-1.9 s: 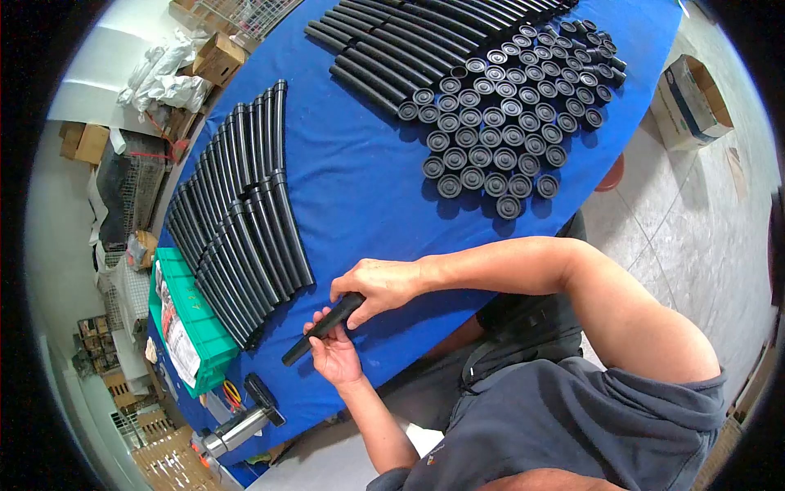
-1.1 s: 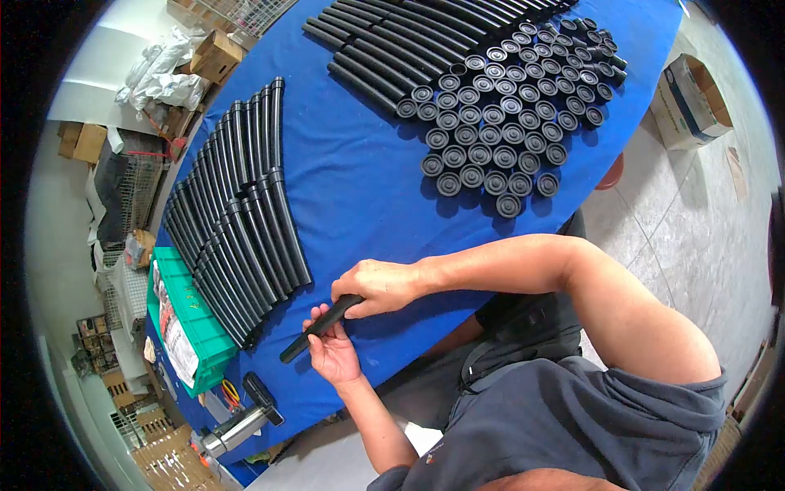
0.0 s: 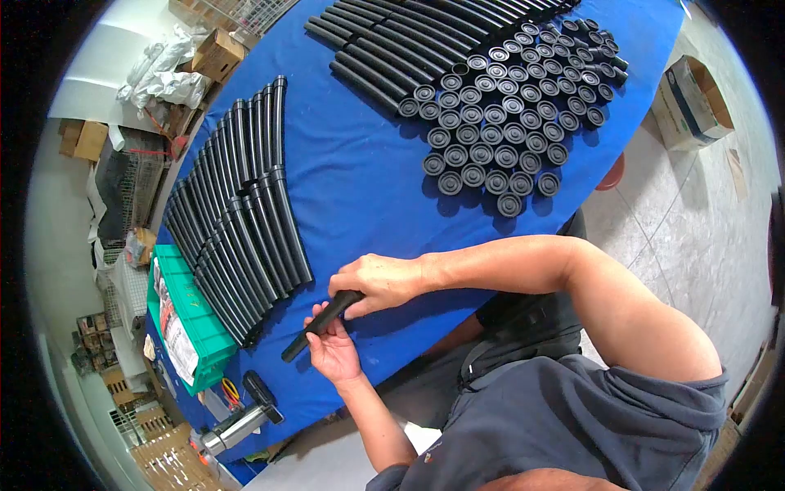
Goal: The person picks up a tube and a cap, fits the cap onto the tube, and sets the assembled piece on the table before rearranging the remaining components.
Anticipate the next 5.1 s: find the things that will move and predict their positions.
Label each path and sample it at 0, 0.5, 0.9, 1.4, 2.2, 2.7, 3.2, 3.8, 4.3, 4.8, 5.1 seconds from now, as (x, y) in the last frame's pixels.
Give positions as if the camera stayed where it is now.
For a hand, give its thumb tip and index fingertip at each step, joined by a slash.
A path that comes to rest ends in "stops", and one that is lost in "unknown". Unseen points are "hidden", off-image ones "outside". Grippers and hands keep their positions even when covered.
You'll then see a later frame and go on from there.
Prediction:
black tube with end cap: (321, 324) (319, 324) (319, 324) (317, 322) (315, 321) (315, 320) (315, 321) (315, 320) (311, 319) (326, 320) (348, 314)
right hand: (352, 317)/(341, 298) (350, 312)/(341, 296) (349, 316)/(338, 297) (344, 315)/(336, 292) (340, 316)/(331, 292) (344, 311)/(339, 291) (341, 313)/(333, 294) (337, 311)/(331, 290) (335, 303)/(330, 289) (331, 280)/(320, 262) (334, 281)/(314, 262)

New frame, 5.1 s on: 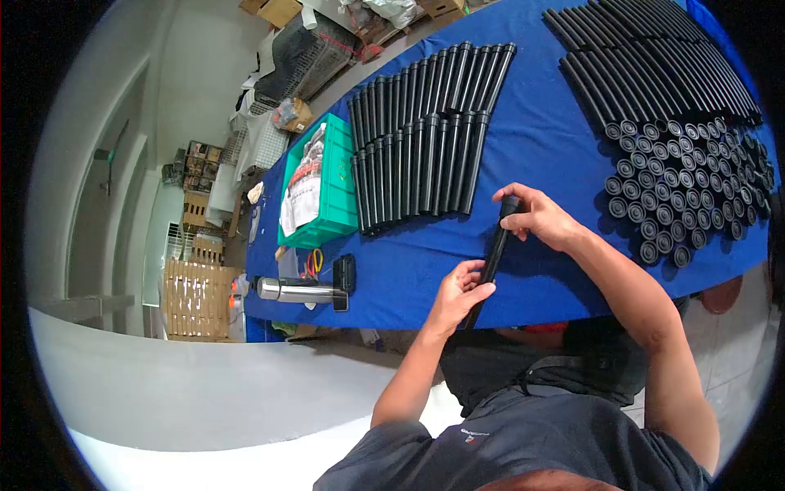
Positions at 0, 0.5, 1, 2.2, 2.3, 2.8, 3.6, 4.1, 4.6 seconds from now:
black tube with end cap: (493, 258) (491, 244) (492, 234) (363, 121) (360, 122) (363, 120) hidden hidden hidden
left hand: (493, 286)/(486, 265) (489, 281)/(480, 260) (487, 272)/(478, 253) (390, 103)/(383, 104) (391, 105)/(384, 107) (394, 103)/(380, 98) (556, 114)/(549, 99) (596, 100)/(596, 85) (585, 57)/(578, 47)
right hand: (505, 225)/(495, 202) (503, 217)/(491, 190) (503, 205)/(498, 177) (502, 203)/(496, 194) (502, 203)/(496, 195) (502, 204)/(495, 202) (503, 236)/(501, 236) (509, 242)/(508, 240) (500, 250)/(511, 250)

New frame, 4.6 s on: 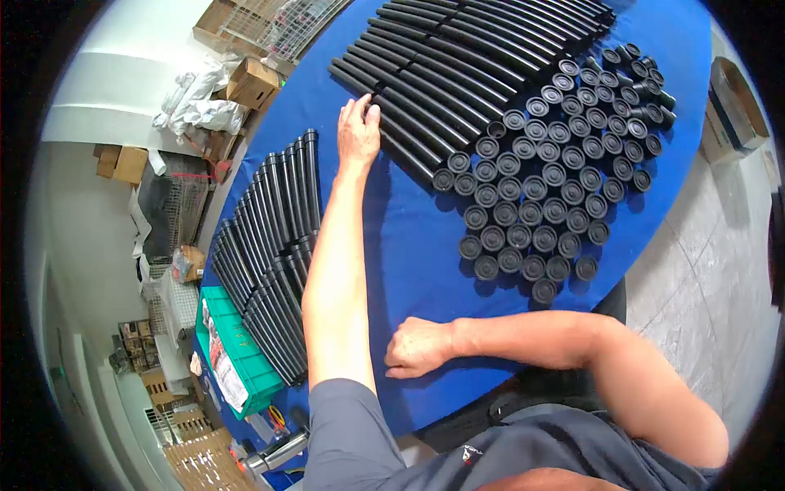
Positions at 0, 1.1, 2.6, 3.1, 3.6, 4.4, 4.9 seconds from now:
bunch of black tubes: (359, 72) (360, 74) (339, 86) (335, 95) (334, 103) (337, 114) (339, 125)
left hand: (377, 105)/(367, 95) (384, 58)/(383, 58) (354, 85)/(354, 77) (348, 98)/(348, 86) (348, 109)/(350, 94) (351, 120)/(352, 105) (354, 131)/(353, 114)

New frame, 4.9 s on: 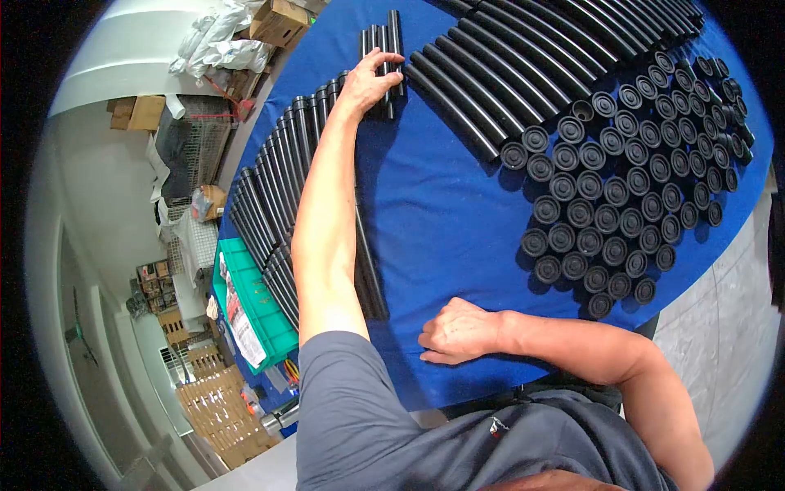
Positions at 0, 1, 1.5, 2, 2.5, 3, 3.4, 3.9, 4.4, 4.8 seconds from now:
bunch of black tubes: (383, 69) (385, 86) (406, 168) (451, 319) (446, 322) (442, 309) (440, 314) (442, 310) (443, 306) (454, 314)
bunch of black tubes: (456, 5) (456, 5) (456, 5) (456, 5) (456, 5) (456, 5) (456, 5) (456, 5) (456, 5) outside
left hand: (401, 77)/(400, 58) (412, 99)/(415, 82) (441, 196)/(441, 173) (498, 371)/(487, 348) (498, 378)/(481, 346) (495, 358)/(480, 332) (474, 374)/(446, 348) (391, 350)/(379, 332) outside outside
right hand: (430, 359)/(442, 344) (426, 357)/(442, 342) (436, 393)/(450, 381) (424, 325)/(409, 297) (418, 319)/(409, 298) (416, 322)/(412, 302) (424, 341)/(415, 320) (429, 348)/(422, 329) (421, 352)/(424, 325) (422, 350)/(423, 326)

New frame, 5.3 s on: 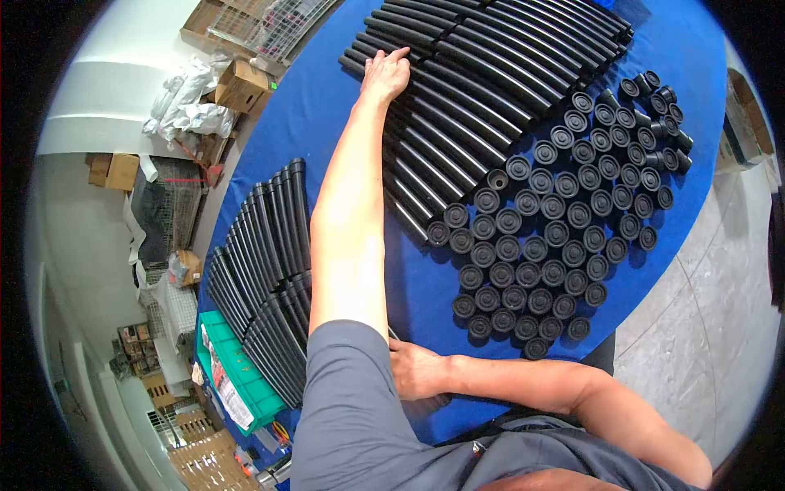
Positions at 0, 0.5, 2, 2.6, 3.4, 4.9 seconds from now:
bunch of black tubes: (378, 63) (373, 66) (365, 73) (363, 76) (362, 83) (327, 116)
left hand: (401, 60)/(405, 47) (400, 61)/(399, 51) (389, 61)/(387, 58) (385, 62)/(383, 58) (376, 68)/(375, 63) (345, 109)/(344, 96)

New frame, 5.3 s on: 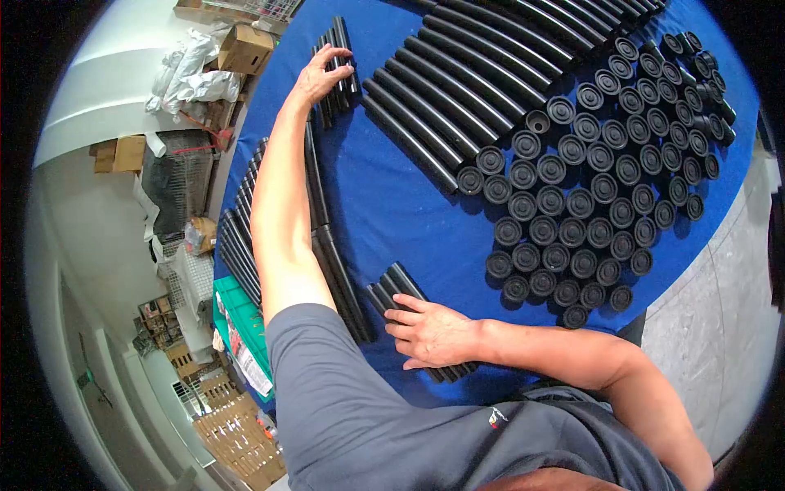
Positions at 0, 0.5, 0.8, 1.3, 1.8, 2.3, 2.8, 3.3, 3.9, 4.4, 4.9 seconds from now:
bunch of black tubes: (334, 74) (334, 86) (336, 91) (336, 109) (342, 128) (360, 177) (379, 203) (397, 211) (443, 282) (462, 324) (459, 356)
left hand: (351, 70)/(349, 51) (349, 84)/(349, 64) (352, 88)/(351, 69) (355, 105)/(349, 83) (361, 128)/(353, 105) (381, 167)/(364, 143) (406, 199)/(388, 170) (436, 214)/(417, 179) (491, 297)/(469, 263) (518, 341)/(492, 312) (474, 400)/(421, 374)
right hand: (409, 367)/(406, 343) (410, 368)/(407, 344) (410, 369)/(406, 344) (409, 368)/(406, 344) (409, 369)/(407, 345) (413, 365)/(408, 346) (416, 379)/(400, 360) (413, 385)/(396, 370) (425, 381)/(403, 369) (437, 394)/(409, 377) (499, 397)/(472, 373)

